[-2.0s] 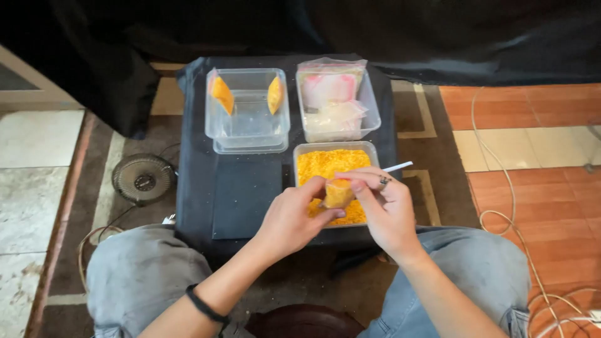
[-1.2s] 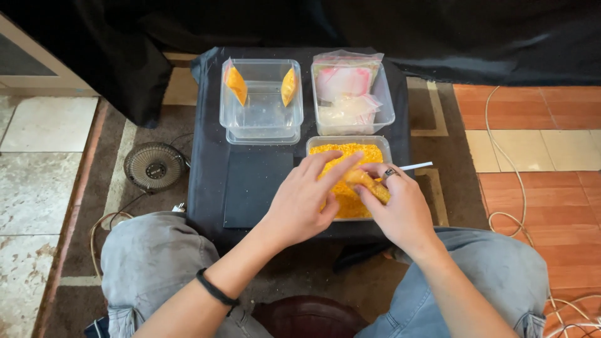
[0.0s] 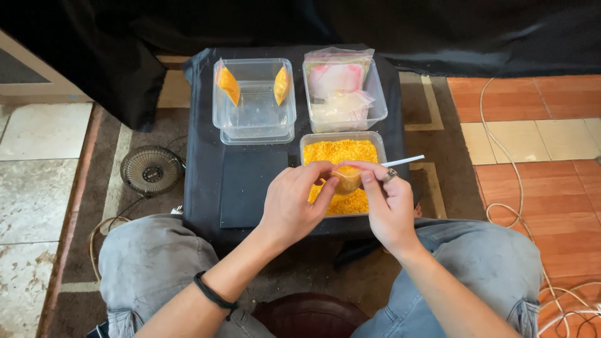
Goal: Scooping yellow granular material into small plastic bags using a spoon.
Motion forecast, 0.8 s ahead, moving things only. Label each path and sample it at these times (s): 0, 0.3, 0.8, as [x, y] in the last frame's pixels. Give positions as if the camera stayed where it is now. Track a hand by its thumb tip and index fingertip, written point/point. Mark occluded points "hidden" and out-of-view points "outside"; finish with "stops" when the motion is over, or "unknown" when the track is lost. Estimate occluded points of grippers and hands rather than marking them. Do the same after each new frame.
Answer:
right hand: [365, 171]/[347, 160] [358, 172]/[342, 164] [356, 178]/[343, 174]

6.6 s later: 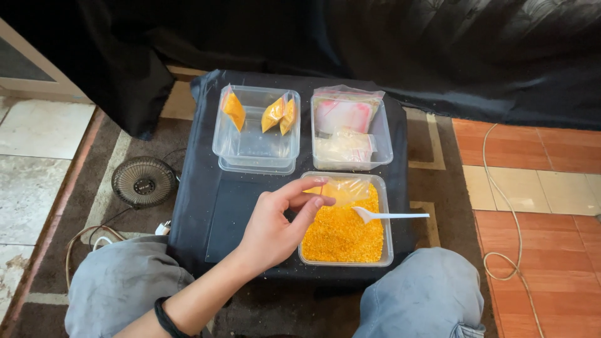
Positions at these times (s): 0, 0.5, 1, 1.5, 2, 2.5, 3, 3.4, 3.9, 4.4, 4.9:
small clear zip bag: [344, 192] [345, 195] [366, 215] [357, 211] [355, 217] [356, 220] [353, 227] [360, 213] [360, 209] [341, 235] [328, 215]
left hand: [320, 201]/[329, 183] [318, 208]/[328, 183] [335, 216]/[347, 203] [322, 210]/[336, 194] [332, 228]/[336, 217] [339, 224]/[339, 220] [343, 234]/[340, 226] [328, 221]/[330, 215] [327, 212]/[326, 206] [352, 256]/[348, 230] [342, 229]/[330, 211]

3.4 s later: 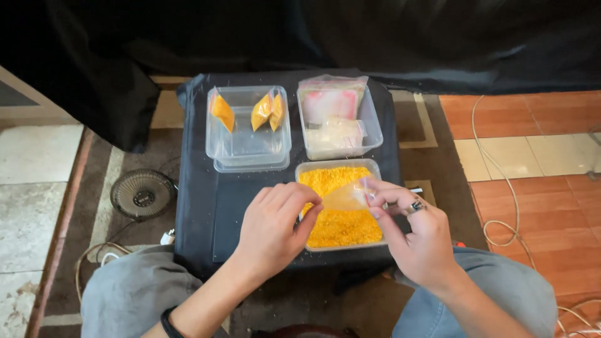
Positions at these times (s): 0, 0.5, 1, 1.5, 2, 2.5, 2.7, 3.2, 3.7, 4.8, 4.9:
small clear zip bag: [345, 198] [344, 194] [328, 221] [313, 203] [309, 196] [312, 198] [315, 198] [320, 197] [325, 199] [318, 196] [318, 197]
white plastic spoon: [415, 191] [415, 191] [415, 191] [415, 191] [389, 185] [380, 187] [397, 170] [383, 177] [401, 168] [378, 172] [375, 175]
left hand: [314, 209]/[315, 203] [312, 200]/[311, 195] [338, 240]/[333, 215] [326, 215]/[315, 200] [324, 209]/[311, 185] [327, 211]/[313, 185] [326, 211]/[312, 182] [334, 210]/[322, 182] [339, 217]/[323, 188] [330, 203]/[316, 183] [330, 203]/[316, 183]
right hand: [375, 214]/[375, 207] [375, 207]/[377, 207] [349, 242]/[346, 229] [421, 175]/[432, 147] [385, 199]/[381, 181] [371, 196]/[361, 191] [392, 173]/[381, 172] [388, 178]/[374, 174] [409, 165]/[393, 164] [383, 175]/[369, 168] [381, 177]/[366, 170]

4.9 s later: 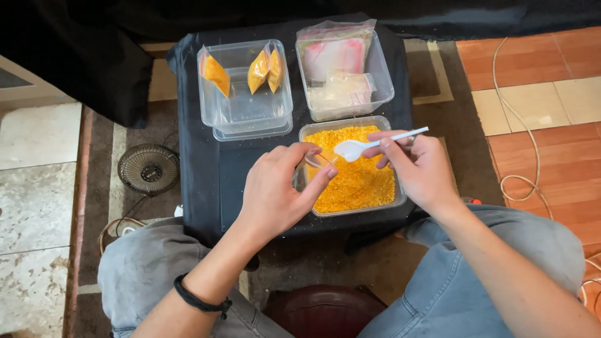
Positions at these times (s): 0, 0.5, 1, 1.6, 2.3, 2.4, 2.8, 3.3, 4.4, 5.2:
white plastic spoon: [380, 142] [404, 140] [394, 135] [380, 140] [407, 134] [405, 132] [397, 138] [399, 136] [393, 139] [384, 156]
right hand: [386, 142]/[370, 135] [415, 136]/[392, 132] [402, 133]/[385, 129] [388, 139]/[372, 133] [415, 134]/[394, 129] [417, 130]/[396, 127] [404, 136]/[388, 132] [412, 133]/[392, 131] [399, 137]/[384, 134] [393, 154]/[374, 147]

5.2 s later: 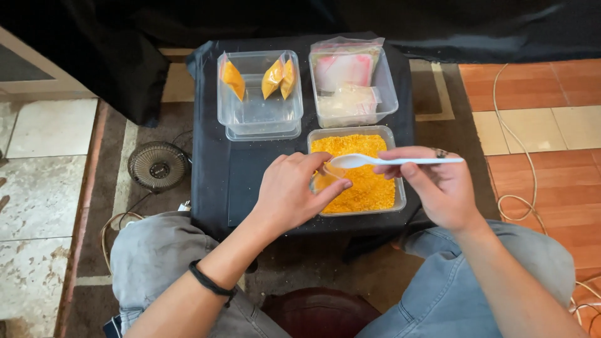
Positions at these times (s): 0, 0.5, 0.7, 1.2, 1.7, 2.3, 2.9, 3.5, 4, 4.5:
white plastic spoon: [394, 161] [395, 150] [394, 153] [395, 156] [395, 148] [404, 143] [398, 149] [401, 146] [406, 146] [383, 154]
right hand: [403, 160]/[385, 153] [401, 149]/[387, 145] [401, 149]/[386, 146] [405, 155]/[387, 150] [403, 147]/[388, 143] [418, 140]/[399, 135] [407, 145]/[391, 141] [412, 143]/[394, 139] [410, 147]/[393, 141] [391, 155]/[376, 147]

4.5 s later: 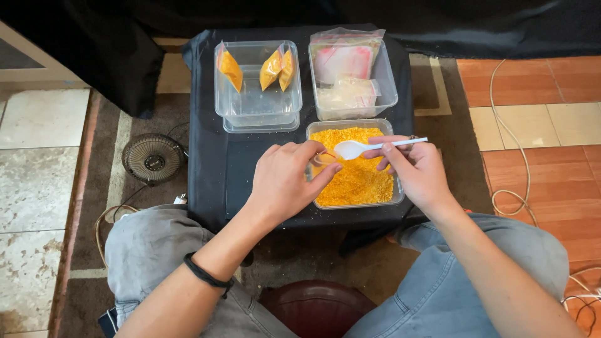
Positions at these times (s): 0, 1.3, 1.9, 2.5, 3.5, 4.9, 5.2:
white plastic spoon: [379, 146] [379, 146] [391, 146] [379, 148] [388, 137] [380, 142] [376, 144]
right hand: [387, 147]/[372, 139] [386, 145]/[371, 140] [399, 144]/[381, 138] [387, 147]/[371, 144] [395, 136]/[380, 130] [389, 141]/[374, 135] [381, 143]/[367, 139]

